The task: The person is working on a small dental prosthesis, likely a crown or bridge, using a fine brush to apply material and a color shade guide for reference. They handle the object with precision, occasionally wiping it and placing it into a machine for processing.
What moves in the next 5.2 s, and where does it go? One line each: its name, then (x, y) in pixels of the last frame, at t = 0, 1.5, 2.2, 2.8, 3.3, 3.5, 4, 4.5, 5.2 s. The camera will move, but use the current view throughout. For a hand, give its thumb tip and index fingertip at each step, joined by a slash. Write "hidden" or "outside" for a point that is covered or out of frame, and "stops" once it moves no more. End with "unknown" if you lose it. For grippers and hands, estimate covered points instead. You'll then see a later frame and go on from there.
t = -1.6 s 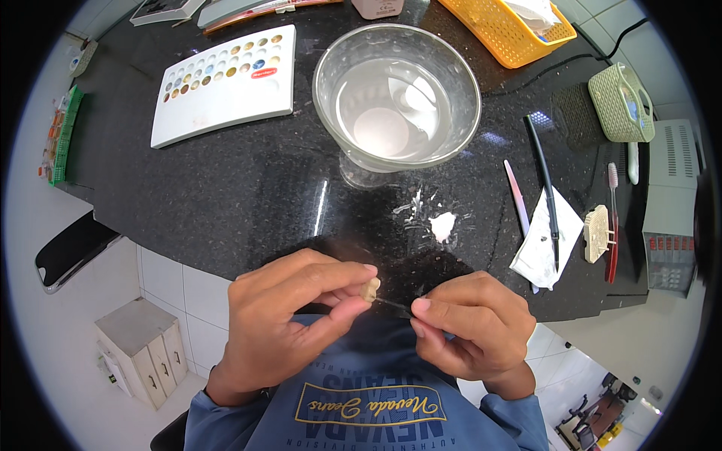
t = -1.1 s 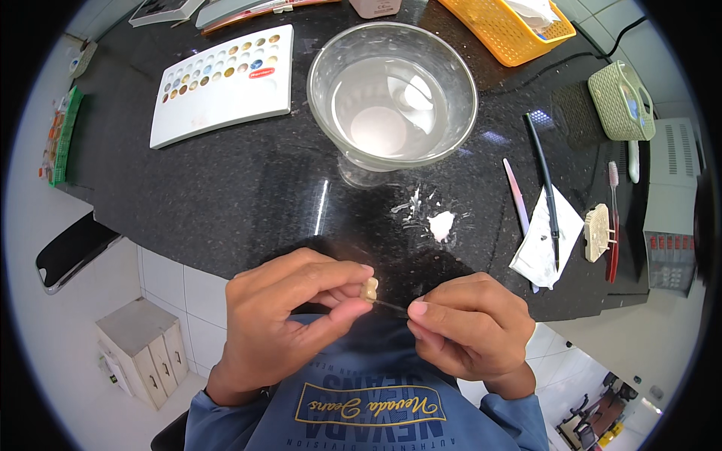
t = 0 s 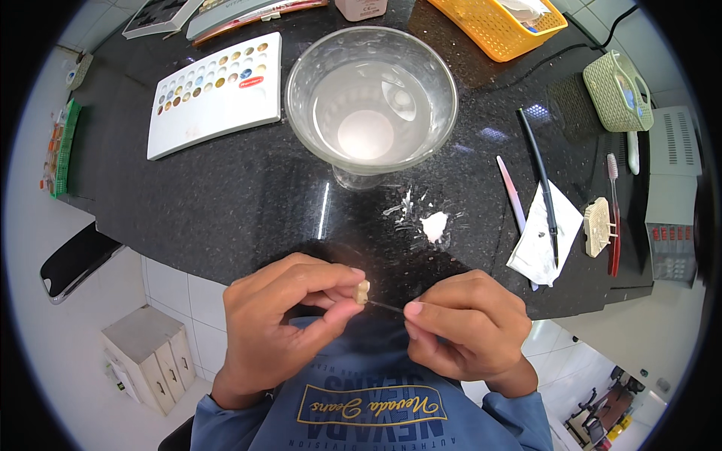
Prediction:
small ivory dental bridge: (362, 292) (363, 295) (363, 296) (365, 297) (359, 294) (351, 290) (331, 272) (416, 282) (617, 202)
thin black-handled carving tool: (393, 309) (395, 304) (395, 304) (400, 302) (433, 318) (453, 243) (470, 83) (487, 107) hidden
left hand: (357, 305)/(355, 273) (357, 304)/(357, 271) (360, 308)/(358, 277) (361, 309)/(359, 277) (353, 302)/(355, 273) (347, 297)/(348, 268) (328, 283)/(327, 260) (410, 291)/(418, 267) (619, 209)/(615, 198)
right hand: (404, 317)/(412, 305) (405, 314)/(415, 300) (403, 316)/(412, 301) (406, 314)/(414, 297) (446, 315)/(454, 299) (551, 253)/(558, 225) (470, 96)/(474, 86) (654, 216)/(666, 190) (572, 250)/(623, 222)

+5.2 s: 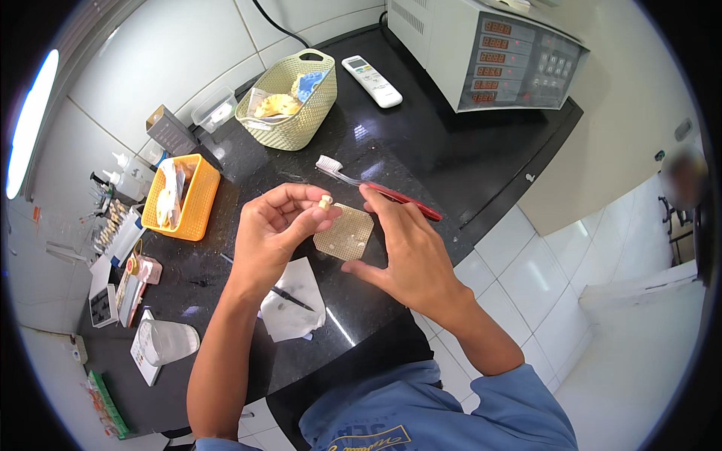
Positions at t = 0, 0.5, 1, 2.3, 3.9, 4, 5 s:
small ivory dental bridge: (325, 202) (335, 206) (342, 206) hidden (350, 232) (350, 232) (576, 30)
beige honeycomb firing tray with pins: (344, 232) (344, 232) (344, 232) (348, 226) (338, 233) (339, 233) (564, 20)
left hand: (325, 208)/(325, 199) (331, 215)/(332, 198) (336, 217)/(341, 196) (339, 246)/(339, 226) (271, 287)/(258, 282) (263, 303)/(249, 302) (228, 378)/(245, 378)
right hand: (351, 267)/(369, 188) (353, 265)/(368, 193) (356, 256)/(374, 193) (361, 253)/(373, 202) (347, 267)/(352, 190) (348, 265)/(354, 190) (563, 42)/(582, 19)

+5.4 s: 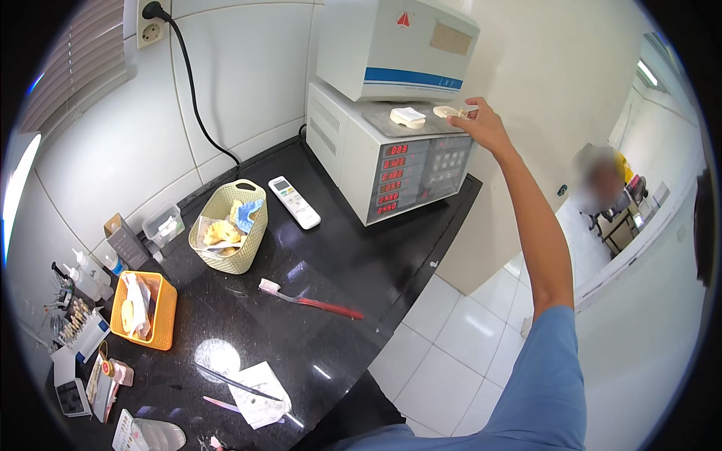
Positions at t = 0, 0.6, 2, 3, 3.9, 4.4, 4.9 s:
tooth shade guide on a flat red-edged box: (102, 384) (102, 384) (102, 384) (102, 384) (102, 384) (105, 377) (103, 408)
left hand: outside outside outside outside (116, 430)/(94, 412) (118, 405)/(93, 360) (117, 435)/(90, 389)
right hand: (447, 121)/(469, 103) (436, 121)/(456, 106) (430, 285)/(428, 284) (263, 376)/(255, 372) (213, 354)/(216, 350) (319, 318)/(320, 317) (338, 309)/(339, 311)

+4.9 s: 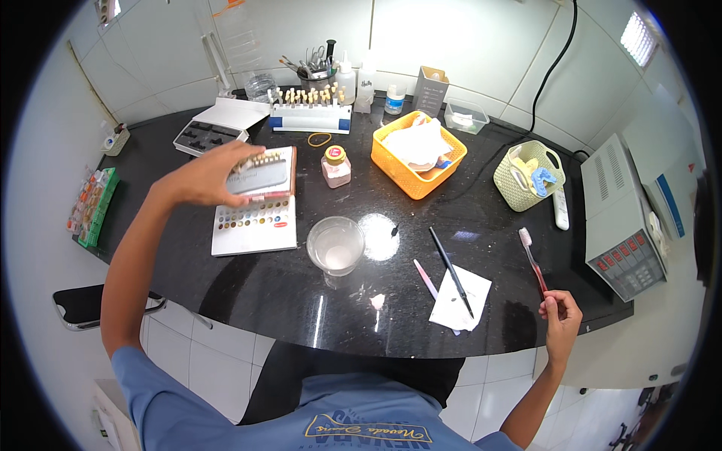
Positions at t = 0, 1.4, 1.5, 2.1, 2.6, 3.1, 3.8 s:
tooth shade guide on a flat red-edged box: (259, 175) (254, 222) stops
left hand: (242, 205)/(260, 150) (198, 299)/(173, 237) (224, 306)/(206, 249) (280, 381)/(263, 335) (385, 339)/(406, 347) (367, 340)/(389, 334) (214, 261)/(215, 234)
right hand: (550, 295)/(545, 296) (628, 276)/(645, 273) (628, 284)/(644, 280) (638, 282)/(648, 278) (541, 277)/(543, 267) (560, 248)/(555, 256) (527, 384)/(522, 385)

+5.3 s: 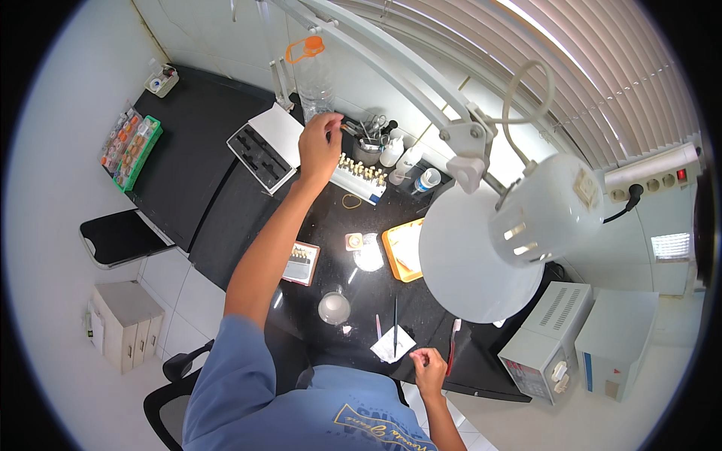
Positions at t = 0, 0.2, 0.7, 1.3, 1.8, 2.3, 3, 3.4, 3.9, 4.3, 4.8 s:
long metal tweezers: hidden hidden hidden (292, 194) (426, 414) (444, 411) (478, 397) (513, 416) (532, 405) (532, 404) (530, 412)
left hand: (335, 124)/(338, 117) (356, 109)/(359, 104) (363, 101)/(361, 102) (296, 156)/(311, 165) (453, 389)/(445, 397) (467, 399)/(463, 402) (504, 367)/(503, 367) (499, 362)/(495, 364) (512, 405)/(509, 404) (539, 400)/(550, 389) (488, 374)/(488, 372)
right hand: (413, 354)/(417, 354) (416, 360)/(417, 359) (410, 362)/(409, 361) (420, 359)/(420, 354) (456, 396)/(459, 393) (472, 403)/(473, 400) (469, 413)/(467, 407) (509, 420)/(507, 415) (534, 406)/(531, 402) (536, 402)/(532, 400) (528, 415)/(525, 412)

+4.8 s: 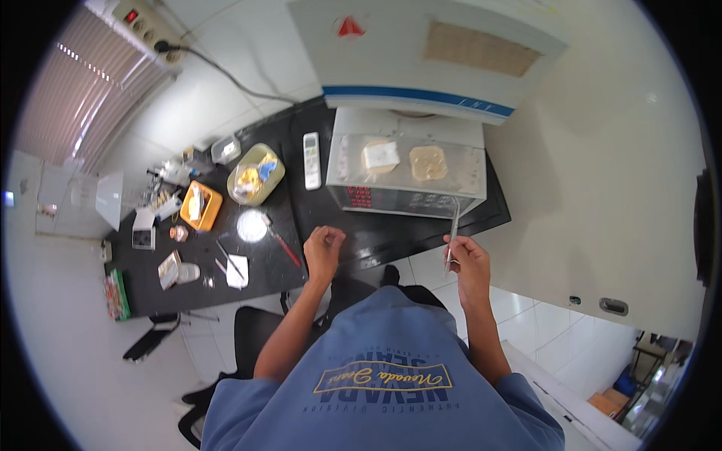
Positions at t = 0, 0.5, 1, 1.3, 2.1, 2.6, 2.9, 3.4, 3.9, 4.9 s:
long metal tweezers: (452, 235) (448, 248) (445, 230) (441, 226) (443, 221) (440, 220) (439, 217) (435, 210) (438, 207) (462, 202)
left hand: (341, 236)/(338, 234) (337, 241)/(335, 234) (390, 186)/(391, 150) (419, 185)/(423, 132) (415, 180)/(420, 130) (414, 179)/(419, 128) (416, 180)/(420, 128) (416, 179)/(419, 128) (418, 179)/(421, 129) (411, 253)/(407, 224)
right hand: (452, 242)/(445, 240) (448, 253)/(444, 256) (446, 237)/(442, 230) (443, 225)/(439, 223) (445, 221)/(441, 221) (441, 220)/(438, 220) (440, 217)/(436, 217) (436, 209)/(432, 209) (438, 206)/(434, 205) (464, 203)/(460, 202)

